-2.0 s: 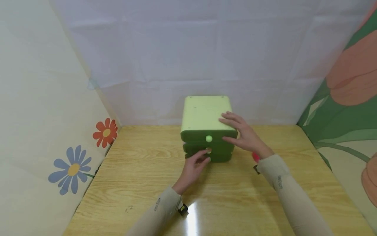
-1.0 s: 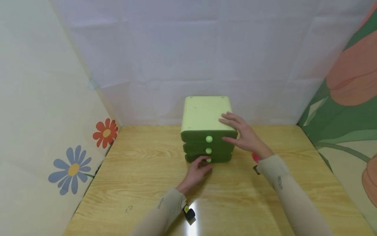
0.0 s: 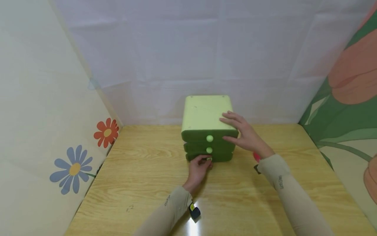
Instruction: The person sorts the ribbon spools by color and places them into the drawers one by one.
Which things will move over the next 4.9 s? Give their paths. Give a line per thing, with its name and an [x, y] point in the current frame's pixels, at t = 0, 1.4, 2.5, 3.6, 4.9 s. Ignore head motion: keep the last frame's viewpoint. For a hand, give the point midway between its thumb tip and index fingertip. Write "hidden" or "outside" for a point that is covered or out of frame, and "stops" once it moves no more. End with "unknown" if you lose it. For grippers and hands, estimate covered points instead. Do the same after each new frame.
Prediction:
green bottom drawer: [210, 157] [210, 158] [209, 161] [210, 165] [210, 170]
left hand: [205, 159] [204, 159] [205, 164] [206, 175] [206, 184]

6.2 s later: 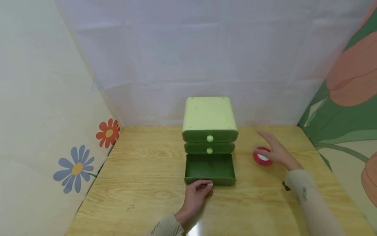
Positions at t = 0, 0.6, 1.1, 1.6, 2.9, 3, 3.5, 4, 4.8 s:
red ribbon spool: [263, 156] [263, 155] [262, 156] [257, 154] [231, 165] [230, 166] [217, 170] stops
right hand: [249, 140] [252, 153] [252, 155] [246, 154] [220, 167] [218, 167] [220, 166] [221, 166] [222, 151]

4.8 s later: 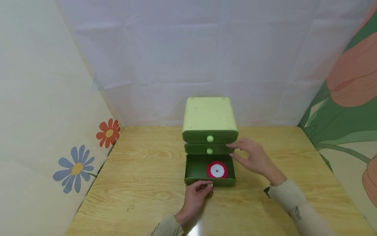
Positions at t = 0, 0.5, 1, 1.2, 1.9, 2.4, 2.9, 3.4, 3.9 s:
green bottom drawer: [210, 170] [210, 170] [210, 170] [210, 169] [210, 167] [210, 164] [209, 161] stops
red ribbon spool: [217, 170] [217, 170] [217, 170] [217, 169] [217, 163] [217, 159] hidden hidden hidden
left hand: [206, 184] [206, 184] [207, 184] [207, 182] [206, 176] [205, 169] [205, 164] [206, 161] [206, 161]
right hand: [222, 151] [222, 131] [216, 131] [215, 131] unknown

